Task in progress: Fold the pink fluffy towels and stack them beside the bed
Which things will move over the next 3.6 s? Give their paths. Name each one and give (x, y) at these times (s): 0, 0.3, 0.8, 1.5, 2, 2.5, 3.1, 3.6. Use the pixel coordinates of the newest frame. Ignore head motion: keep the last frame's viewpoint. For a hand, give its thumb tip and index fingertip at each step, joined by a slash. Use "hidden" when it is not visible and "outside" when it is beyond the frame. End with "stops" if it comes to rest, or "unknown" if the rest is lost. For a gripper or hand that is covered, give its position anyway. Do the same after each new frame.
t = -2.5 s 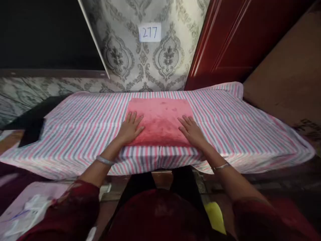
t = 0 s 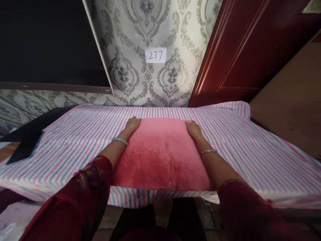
left hand: (140, 118)/(137, 121) (138, 119)/(136, 121) (135, 115)/(129, 114) (161, 128)/(157, 120) (160, 126)/(157, 119) (150, 122)/(146, 118) (149, 121)/(143, 115) (141, 122)/(136, 124)
right hand: (187, 120)/(189, 122) (188, 123)/(191, 124) (190, 120)/(192, 120) (169, 125)/(171, 120) (169, 124)/(170, 119) (178, 122)/(179, 120) (182, 122)/(186, 118) (187, 124)/(191, 125)

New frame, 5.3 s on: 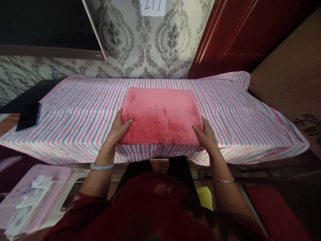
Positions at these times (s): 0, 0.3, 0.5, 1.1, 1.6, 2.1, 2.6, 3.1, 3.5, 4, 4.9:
pink fluffy towel: (161, 116) (161, 116) (162, 116) (160, 120) (159, 117) (158, 117) (158, 118) (158, 117) (172, 66) (157, 113) (150, 118)
left hand: (132, 119)/(125, 109) (131, 119)/(127, 113) (127, 122)/(126, 119) (121, 134)/(121, 136) (119, 145)/(117, 127) (116, 142)/(123, 124) (118, 135)/(127, 121) (122, 137)/(124, 120) (107, 75)/(106, 75) (123, 77)/(122, 83) (130, 95)/(132, 97)
right hand: (193, 125)/(199, 116) (193, 126)/(196, 121) (195, 127)/(197, 121) (195, 132)/(200, 126) (199, 145)/(203, 128) (200, 142)/(200, 123) (200, 139)/(197, 123) (197, 130)/(194, 121) (241, 82)/(233, 89) (202, 76)/(200, 74) (168, 112)/(168, 105)

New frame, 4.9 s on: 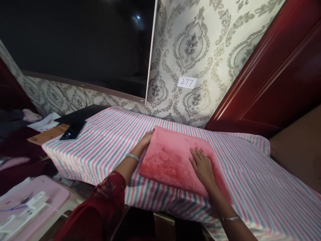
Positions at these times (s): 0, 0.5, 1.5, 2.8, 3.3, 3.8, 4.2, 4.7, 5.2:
pink fluffy towel: (181, 162) (177, 160) (178, 162) (172, 161) (175, 160) (178, 156) (184, 157) (186, 159) (187, 158)
left hand: (161, 133)/(160, 135) (159, 131)/(157, 134) (161, 129)/(159, 130) (162, 126)/(159, 127) (162, 127)/(158, 127) unknown
right hand: (192, 158)/(191, 150) (190, 142)/(189, 139) (207, 139)/(206, 141) (204, 138)/(207, 141) (217, 144)/(213, 148) (219, 166)/(218, 168) (230, 178)/(226, 179) (235, 193)/(234, 194) (236, 191)/(232, 191)

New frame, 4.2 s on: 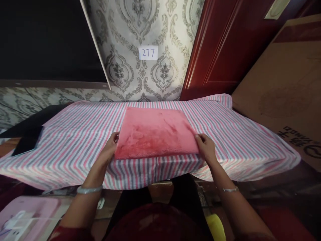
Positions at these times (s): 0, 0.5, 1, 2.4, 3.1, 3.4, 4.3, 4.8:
left hand: (131, 144)/(124, 135) (126, 151)/(125, 147) (120, 149)/(118, 150) (131, 121)/(127, 120) (133, 111)/(130, 109) (129, 121)/(124, 117) (124, 137)/(123, 133) (127, 150)/(125, 148)
right hand: (195, 136)/(194, 138) (199, 146)/(200, 148) (199, 144)/(199, 145) (187, 124)/(187, 120) (180, 117)/(180, 113) (187, 125)/(189, 119) (195, 136)/(194, 133) (198, 146)/(198, 147)

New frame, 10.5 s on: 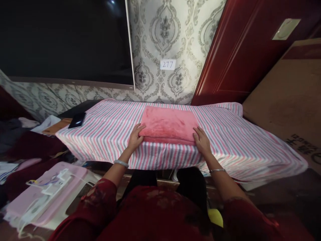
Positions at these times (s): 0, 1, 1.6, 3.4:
pink fluffy towel: (169, 125) (169, 124) (168, 123) (160, 127)
left hand: (142, 136)/(145, 126) (145, 128)/(138, 120) (174, 141)/(178, 127) (146, 112)/(142, 113)
right hand: (194, 133)/(193, 128) (196, 131)/(195, 135) (198, 121)/(199, 121) unknown

